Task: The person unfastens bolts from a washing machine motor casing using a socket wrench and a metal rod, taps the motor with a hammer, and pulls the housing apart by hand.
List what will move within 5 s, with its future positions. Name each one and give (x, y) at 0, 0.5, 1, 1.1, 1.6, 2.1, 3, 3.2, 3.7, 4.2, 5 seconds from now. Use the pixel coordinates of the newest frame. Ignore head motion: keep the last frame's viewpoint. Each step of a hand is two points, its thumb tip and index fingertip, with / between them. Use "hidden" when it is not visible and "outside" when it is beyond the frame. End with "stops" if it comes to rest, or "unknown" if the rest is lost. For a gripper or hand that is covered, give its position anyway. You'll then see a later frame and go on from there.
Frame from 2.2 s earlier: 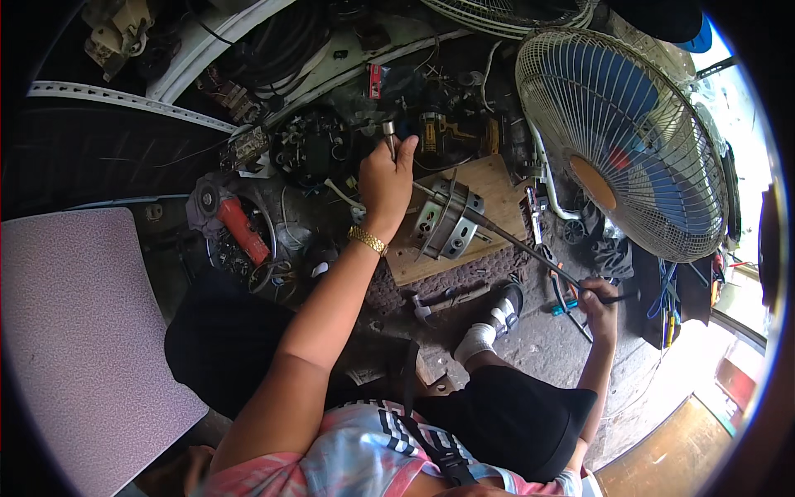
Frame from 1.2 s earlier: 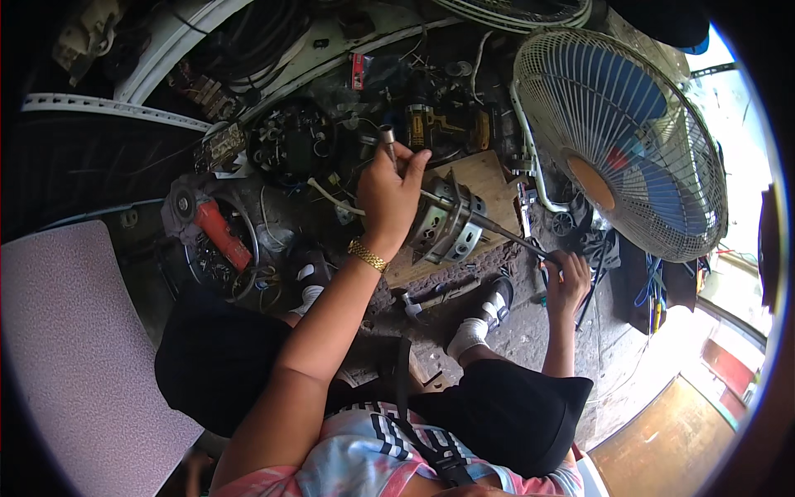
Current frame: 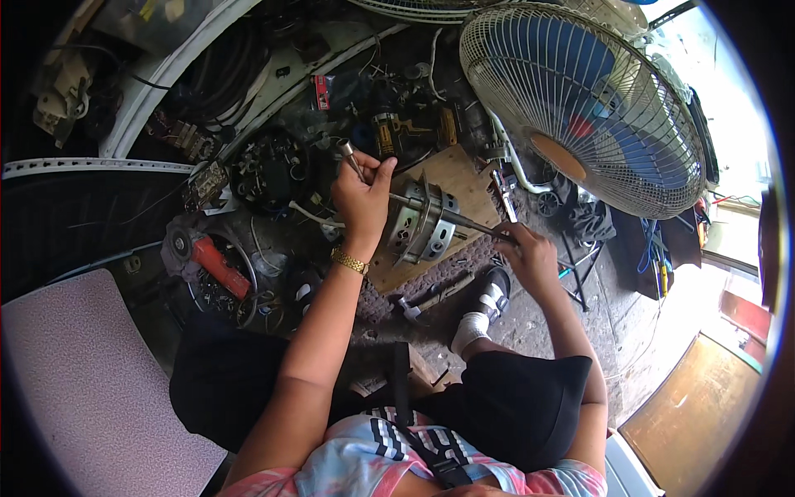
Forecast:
long black T-handle socket wrench: (491, 232) (486, 234) (476, 234) (476, 232) (504, 247) (519, 255) (535, 250) (523, 245) (519, 237) (513, 241) (513, 220)
small chrome socket wrench: (359, 171) (364, 162) (369, 164) (367, 165) (368, 166) (370, 159) (372, 160) (363, 165) (354, 168) (344, 169) (343, 170)
left hand: (395, 159)/(378, 168) (404, 158)/(381, 160) (412, 167)/(363, 142) (431, 192)/(360, 140) (421, 211)/(422, 186) (426, 212)/(423, 183) (389, 155)/(376, 161) (384, 152)/(372, 161) (376, 153)/(366, 160) (369, 156)/(359, 162) (364, 154)/(356, 162)
right hand: (500, 246)/(507, 239) (493, 248)/(498, 247) (482, 237)/(484, 255) (480, 233)/(484, 246) (512, 248)/(519, 232) (534, 296)/(580, 276) (569, 285)/(582, 278) (579, 269)/(577, 258) (627, 278)/(619, 244) (598, 274)/(587, 261) (608, 267)/(597, 224)

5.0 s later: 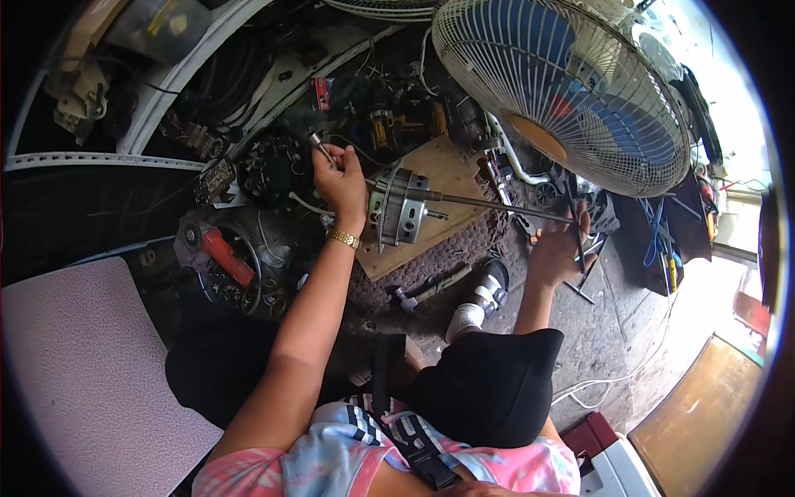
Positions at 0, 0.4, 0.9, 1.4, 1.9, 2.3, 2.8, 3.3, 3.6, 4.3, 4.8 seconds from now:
silver washing machine motor: (397, 207) (396, 208) (409, 206) (402, 206) (402, 206) (400, 204) (393, 204) (397, 205) (397, 204) (397, 207) (382, 229)
long black T-handle socket wrench: (501, 207) (504, 220) (511, 220) (503, 231) (488, 231) (489, 234) (481, 242) (488, 242) (488, 238) (480, 267) (494, 263)
small chrome socket wrench: (332, 162) (332, 161) (346, 155) (335, 155) (332, 150) (338, 141) (340, 140) (347, 138) (348, 148) (350, 170) (352, 186)
left hand: (351, 146)/(343, 153) (353, 148)/(345, 154) (360, 145)/(354, 151) (352, 143)/(344, 149) (358, 146)/(345, 148) (363, 140)/(347, 143) (368, 141)/(351, 143) (371, 139)/(354, 144) (370, 137)/(355, 143) (420, 174)/(379, 175) (359, 206)/(351, 213)
right hand: (601, 254)/(589, 210) (594, 252)/(585, 239) (564, 240)/(583, 232) (553, 273)/(601, 221) (547, 266)/(558, 257) (546, 274)/(552, 275) (548, 276)/(549, 288) (553, 275)/(557, 295) (551, 275)/(554, 293) (519, 314)/(517, 317) (539, 319)/(524, 322)

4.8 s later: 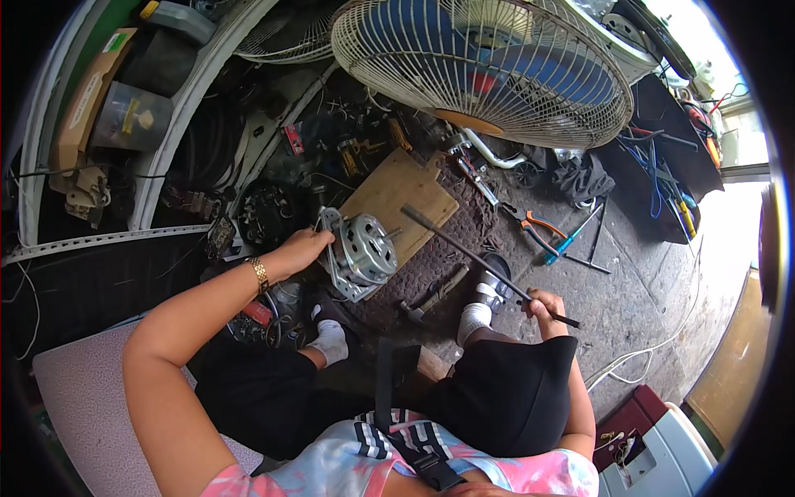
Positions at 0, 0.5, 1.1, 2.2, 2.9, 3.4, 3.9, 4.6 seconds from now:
silver washing machine motor: (360, 252) (373, 235) (389, 253) (387, 256) (384, 263) (378, 263) (366, 258) (369, 251)
long black T-handle socket wrench: (476, 258) (473, 259) (478, 287) (473, 285) (466, 295) (469, 294) (475, 286) (466, 269)
small chrome socket wrench: (324, 221) (310, 211) (338, 265) (310, 222) (312, 268) (306, 263) (300, 259) (303, 247)
left hand: (332, 237)/(331, 244) (364, 245)/(337, 229) (386, 274)/(356, 259) (326, 222)/(321, 216) (321, 256)/(311, 254) (373, 296)/(339, 269) (378, 284)/(335, 255) (371, 271)/(331, 244)
right hand: (533, 304)/(524, 311) (527, 303)/(528, 300) (536, 310)/(533, 307) (522, 300)/(519, 296) (523, 303)/(528, 294) (522, 310)/(526, 303) (566, 286)/(557, 282) (541, 299)/(561, 274)

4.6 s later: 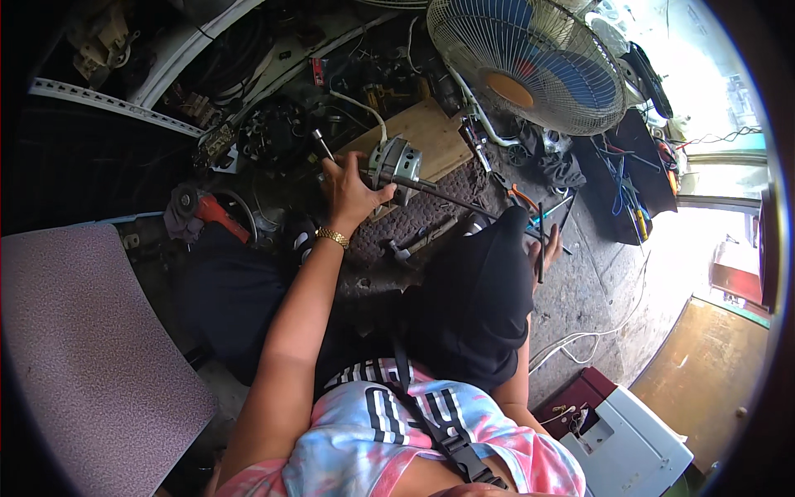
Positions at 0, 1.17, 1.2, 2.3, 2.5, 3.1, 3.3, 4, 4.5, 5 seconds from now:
long black T-handle socket wrench: (472, 207) (477, 190) (478, 190) (457, 188) (460, 178) (458, 181) (457, 173) (462, 182) (456, 165) (461, 170)
small chrome socket wrench: (329, 153) (330, 160) (329, 158) (319, 166) (318, 167) (316, 163) (316, 161) stops
left hand: (392, 188)/(359, 156) (395, 178)/(357, 157) (394, 177)/(356, 157) (379, 177)/(345, 154) (380, 178)/(346, 155) (374, 174)/(348, 151) (375, 174)/(349, 150) (378, 176)/(347, 152) (374, 173)/(348, 149) (379, 178)/(344, 152)
right hand: (535, 240)/(552, 223) (576, 196)/(559, 195) (574, 194)/(559, 191) (558, 230)/(544, 187) (558, 208)/(552, 173) (548, 217)/(554, 182) (543, 210)/(551, 166) (560, 183)/(550, 180) (562, 207)/(551, 169) (556, 169)/(554, 162)

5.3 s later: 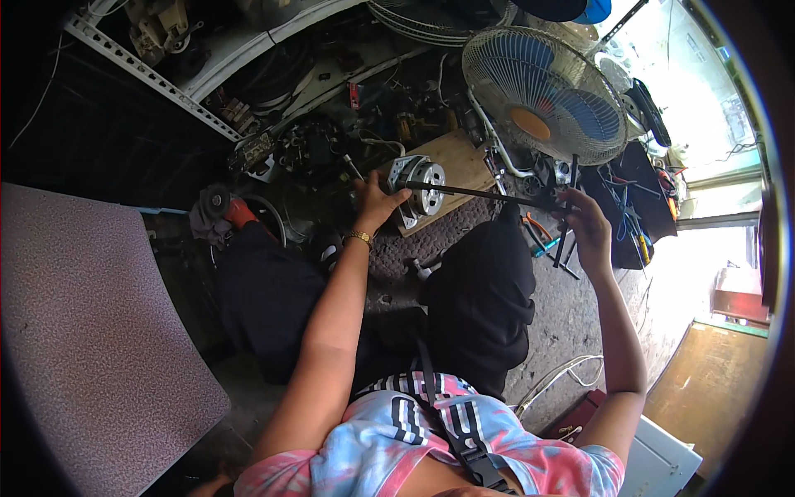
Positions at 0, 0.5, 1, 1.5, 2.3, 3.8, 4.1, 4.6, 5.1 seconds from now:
long black T-handle socket wrench: (486, 195) (483, 192) (489, 188) (488, 199) (489, 187) (478, 199) (480, 208) (467, 205) (487, 223)
small chrome socket wrench: (356, 173) (355, 172) (357, 170) (356, 175) (360, 170) (365, 145) (375, 141) (354, 156) (367, 159)
left hand: (411, 195)/(378, 171) (410, 193)/(374, 169) (411, 194)/(379, 171) (415, 199)/(382, 176) (414, 191)/(377, 169) (371, 138)/(373, 148) (377, 134)/(377, 145) (358, 148)/(360, 157) (368, 145)/(374, 162)
right hand: (574, 217)/(570, 190) (577, 212)/(571, 186) (575, 221)/(578, 188) (577, 197)/(585, 182) (574, 207)/(575, 185) (536, 221)/(546, 219) (543, 229)/(540, 226) (530, 235)/(531, 231) (542, 239)/(542, 247)

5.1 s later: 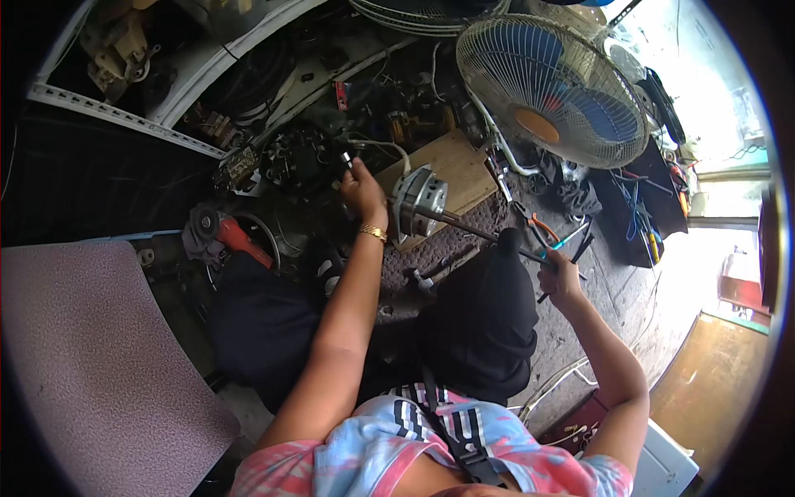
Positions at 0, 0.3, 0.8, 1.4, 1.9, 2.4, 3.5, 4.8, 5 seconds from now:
silver washing machine motor: (420, 203) (395, 201) (402, 196) (406, 195) (408, 198) stops
long black T-handle socket wrench: (487, 236) (477, 219) (485, 202) (479, 209) (476, 221) (468, 226) (470, 233) (470, 219) (461, 229)
small chrome socket wrench: (353, 171) (325, 176) (335, 166) (337, 163) (342, 161) (345, 160) (339, 167) (360, 153) (357, 154)
left hand: (353, 156)/(360, 172) (336, 160)/(345, 170) (338, 154)/(342, 162) (338, 153)/(343, 159) (344, 153)/(354, 163) (348, 146)/(357, 161) (339, 154)/(351, 168) (368, 145)/(369, 155) (365, 146)/(365, 154)
right hand: (547, 253)/(546, 262) (576, 229)/(566, 228) (557, 243)/(565, 182) (546, 236)/(539, 219) (549, 251)/(539, 235) (540, 257)/(534, 247) (546, 241)/(544, 264) (558, 268)/(535, 230) (538, 307)/(521, 258)

